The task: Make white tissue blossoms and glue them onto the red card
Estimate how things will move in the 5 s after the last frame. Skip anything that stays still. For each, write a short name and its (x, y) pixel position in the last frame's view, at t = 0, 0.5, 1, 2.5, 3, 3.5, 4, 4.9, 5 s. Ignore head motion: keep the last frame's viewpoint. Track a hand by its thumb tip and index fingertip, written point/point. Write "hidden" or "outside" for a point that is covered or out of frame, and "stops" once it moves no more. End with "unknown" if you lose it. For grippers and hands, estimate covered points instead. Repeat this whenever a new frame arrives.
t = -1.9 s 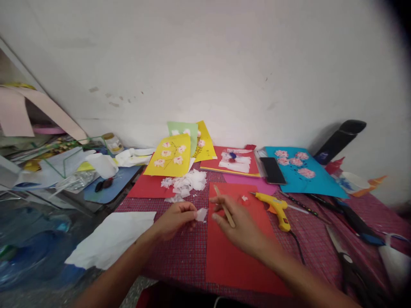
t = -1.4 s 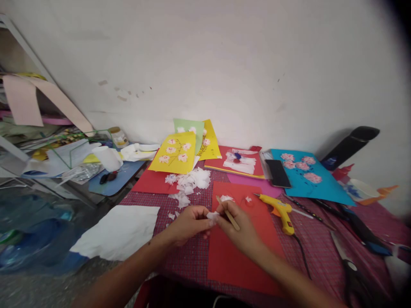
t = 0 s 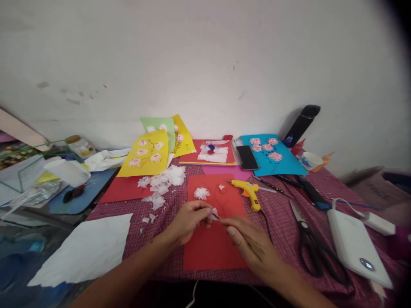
thin wooden stick: (243, 235) (239, 223) (241, 191) (236, 175) (244, 175) (249, 222) (240, 233) (192, 201) (184, 198)
small white tissue piece: (213, 215) (216, 220) (226, 204) (226, 187) hidden hidden hidden hidden hidden
left hand: (214, 210)/(215, 213) (219, 225)/(221, 220) (225, 202)/(227, 207) (223, 187)/(224, 191) (220, 179)/(224, 182) (176, 219)/(179, 224) (161, 192)/(160, 196) (165, 198)/(164, 203) (165, 200)/(165, 205)
right hand: (231, 231)/(219, 225) (238, 220)/(228, 225) (240, 190)/(236, 193) (234, 175)/(235, 183) (243, 173)/(242, 180) (246, 225)/(242, 222) (236, 238)/(232, 238) (179, 206)/(183, 203) (173, 203)/(177, 200)

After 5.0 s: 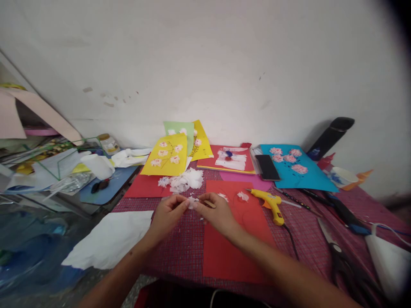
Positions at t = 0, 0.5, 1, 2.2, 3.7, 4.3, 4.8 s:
thin wooden stick: (207, 202) (202, 206) (221, 216) hidden (251, 184) (262, 187) (260, 244)
small white tissue piece: (193, 202) (178, 200) (198, 209) (240, 194) (245, 195) hidden hidden
left hand: (189, 202)/(188, 207) (177, 202)/(174, 203) (196, 208)/(193, 211) (237, 196)/(241, 194) (235, 196)/(238, 199) (226, 189)/(230, 186) (188, 213)/(187, 215)
right hand: (196, 205)/(199, 203) (197, 206)/(192, 202) (217, 218)/(207, 216) (241, 186)/(240, 190) (248, 183)/(247, 188) (261, 182)/(258, 186) (256, 244)/(249, 241)

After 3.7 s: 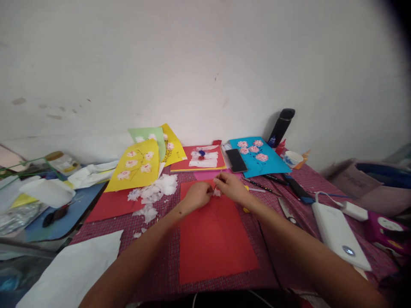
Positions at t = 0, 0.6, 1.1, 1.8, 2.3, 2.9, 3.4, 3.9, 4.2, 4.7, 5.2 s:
thin wooden stick: (219, 181) (225, 182) (225, 237) (214, 226) (214, 222) (222, 219) (237, 218) (238, 248) (235, 245) (237, 225) hidden
small white tissue piece: (168, 229) (168, 229) (167, 227) (185, 232) (199, 236) (205, 230) (211, 234) (210, 223) (210, 226) (216, 222) (218, 207)
left hand: (208, 194)/(211, 197) (196, 190)/(201, 185) (160, 224)/(160, 225) (183, 234)/(183, 225) (196, 236)/(193, 228) (207, 237)/(203, 234) (212, 232)/(211, 232) (214, 222)/(213, 223) (213, 225)/(213, 223) (218, 226)/(222, 230) (218, 198)/(219, 200)
right hand: (216, 180)/(217, 185) (224, 177)/(223, 182) (222, 239)/(216, 237) (213, 225)/(205, 223) (204, 235)/(206, 236) (213, 230)/(214, 230) (243, 232)/(230, 214) (233, 250)/(225, 249) (229, 248)/(222, 246) (232, 222)/(227, 225) (225, 189)/(222, 194)

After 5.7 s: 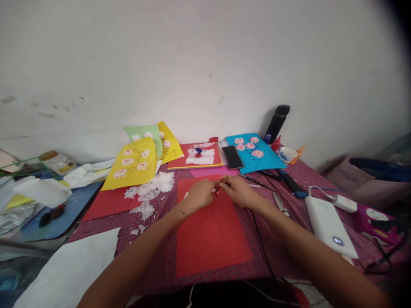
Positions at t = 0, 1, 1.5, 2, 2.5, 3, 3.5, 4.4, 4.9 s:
thin wooden stick: hidden hidden (221, 181) (228, 181) (228, 240) (229, 244) (230, 233) (182, 202) (182, 199)
left hand: (213, 193)/(214, 194) (210, 193)/(214, 194) (209, 194)/(213, 194) (203, 202)/(209, 202) (144, 215)/(146, 214) (166, 194)/(165, 196) (157, 192)/(154, 198) (164, 214)/(163, 219) (166, 215)/(168, 208)
right hand: (222, 184)/(217, 189) (219, 183)/(217, 189) (219, 183)/(218, 188) (224, 183)/(222, 187) (223, 241)/(214, 238) (223, 245)/(213, 238) (224, 236)/(214, 232) (175, 208)/(174, 208) (172, 208)/(175, 205)

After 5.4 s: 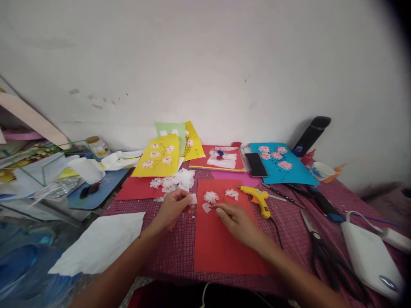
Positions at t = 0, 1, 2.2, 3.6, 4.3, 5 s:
thin wooden stick: (225, 211) (246, 223) (248, 193) hidden hidden hidden
small white tissue piece: (193, 198) (220, 208) (235, 197) stops
left hand: (193, 197)/(191, 200) (223, 206)/(222, 208) (234, 204)/(236, 198) (232, 197)/(233, 196) (232, 197)/(234, 197) (230, 200)/(236, 195)
right hand: (220, 208)/(212, 208) (241, 221)/(236, 221) (242, 192)/(242, 199) (239, 186)/(237, 194) stops

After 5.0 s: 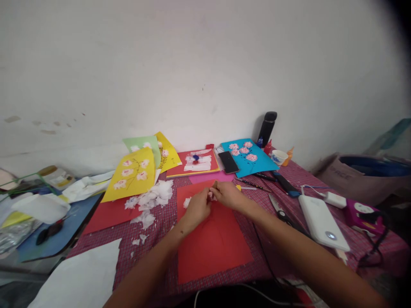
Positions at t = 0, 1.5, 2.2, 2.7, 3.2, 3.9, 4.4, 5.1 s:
thin wooden stick: hidden (220, 186) (213, 228) (208, 232) (214, 223) (214, 192) hidden hidden
small white tissue piece: hidden (174, 232) (174, 229) (186, 226) (194, 229) (207, 197) (209, 197) (211, 197)
left hand: (208, 202)/(213, 196) (170, 236)/(174, 231) (172, 230)/(170, 233) (186, 230)/(186, 223) (192, 233)/(195, 221) (204, 209)/(209, 200) (207, 201)/(208, 195) (208, 201)/(209, 196)
right hand: (212, 189)/(213, 195) (220, 185)/(219, 192) (208, 231)/(203, 232) (204, 235)/(197, 235) (212, 219)/(210, 225) (211, 191)/(213, 198) (210, 187)/(211, 192) (212, 188)/(214, 193)

